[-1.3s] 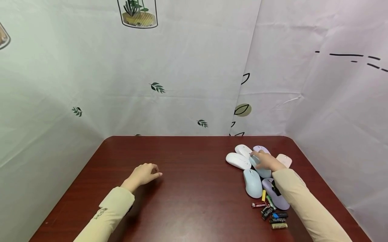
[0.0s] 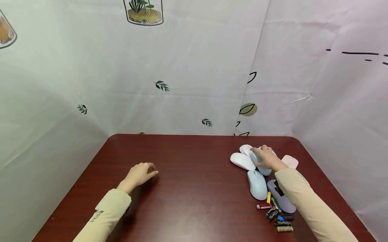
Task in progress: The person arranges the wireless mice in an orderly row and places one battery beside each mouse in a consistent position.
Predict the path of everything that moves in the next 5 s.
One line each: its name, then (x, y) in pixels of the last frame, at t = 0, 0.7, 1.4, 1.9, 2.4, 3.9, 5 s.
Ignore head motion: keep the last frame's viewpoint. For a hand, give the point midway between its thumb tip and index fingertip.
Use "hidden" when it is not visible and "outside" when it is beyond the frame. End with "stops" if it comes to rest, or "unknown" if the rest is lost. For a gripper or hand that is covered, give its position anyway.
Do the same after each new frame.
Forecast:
light blue wireless mouse: (260, 163) (244, 153) (203, 148) (173, 153) (156, 162) (154, 165) (155, 166)
left hand: (152, 174) (148, 176) (145, 177) (141, 179) (139, 184) (139, 185) (156, 162)
right hand: (253, 160) (235, 148) (194, 140) (165, 145) (147, 154) (147, 154) (172, 145)

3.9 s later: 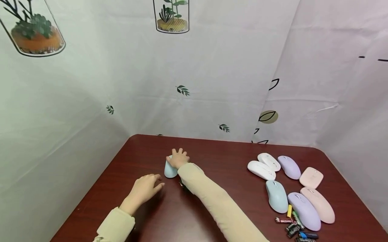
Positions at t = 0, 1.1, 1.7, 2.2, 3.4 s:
left hand: (158, 185) (174, 164) (174, 167) (174, 166) (172, 163)
right hand: (166, 155) (191, 148) (217, 149) (242, 151) (279, 171)

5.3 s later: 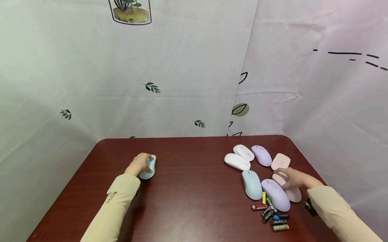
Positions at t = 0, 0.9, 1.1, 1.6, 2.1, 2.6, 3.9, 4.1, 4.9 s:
rounded pink wireless mouse: hidden (287, 180) (281, 172) (259, 161) (238, 156) (218, 151) (174, 162) (172, 164) (174, 166)

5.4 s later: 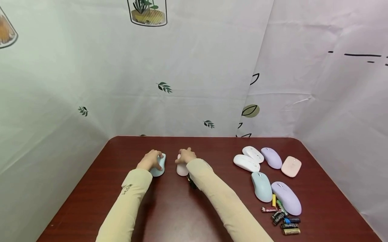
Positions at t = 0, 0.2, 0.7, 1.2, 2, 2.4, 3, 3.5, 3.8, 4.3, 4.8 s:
left hand: (158, 166) (158, 166) (158, 167) (158, 167) (159, 166) (162, 161) (178, 159) (185, 162) stops
right hand: (174, 159) (174, 159) (175, 156) (182, 154) (197, 151) (208, 158) (235, 156) (243, 163) (247, 173) (249, 165) (251, 179)

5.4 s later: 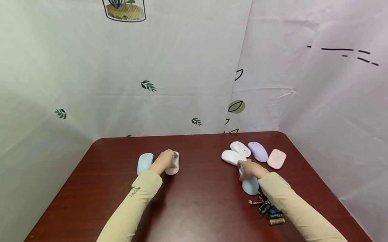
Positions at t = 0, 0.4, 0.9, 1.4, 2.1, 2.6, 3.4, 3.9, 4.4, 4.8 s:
light blue wireless mouse: (249, 181) (248, 180) (241, 178) (228, 171) (206, 166) (199, 163) stops
right hand: (238, 177) (238, 176) (232, 174) (218, 167) (198, 161) (190, 158) (188, 159) stops

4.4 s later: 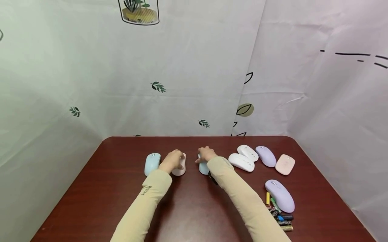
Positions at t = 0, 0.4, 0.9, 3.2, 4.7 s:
left hand: (180, 165) (180, 165) (181, 165) (211, 161) (208, 166)
right hand: (194, 159) (194, 158) (192, 157) (239, 159) (237, 155)

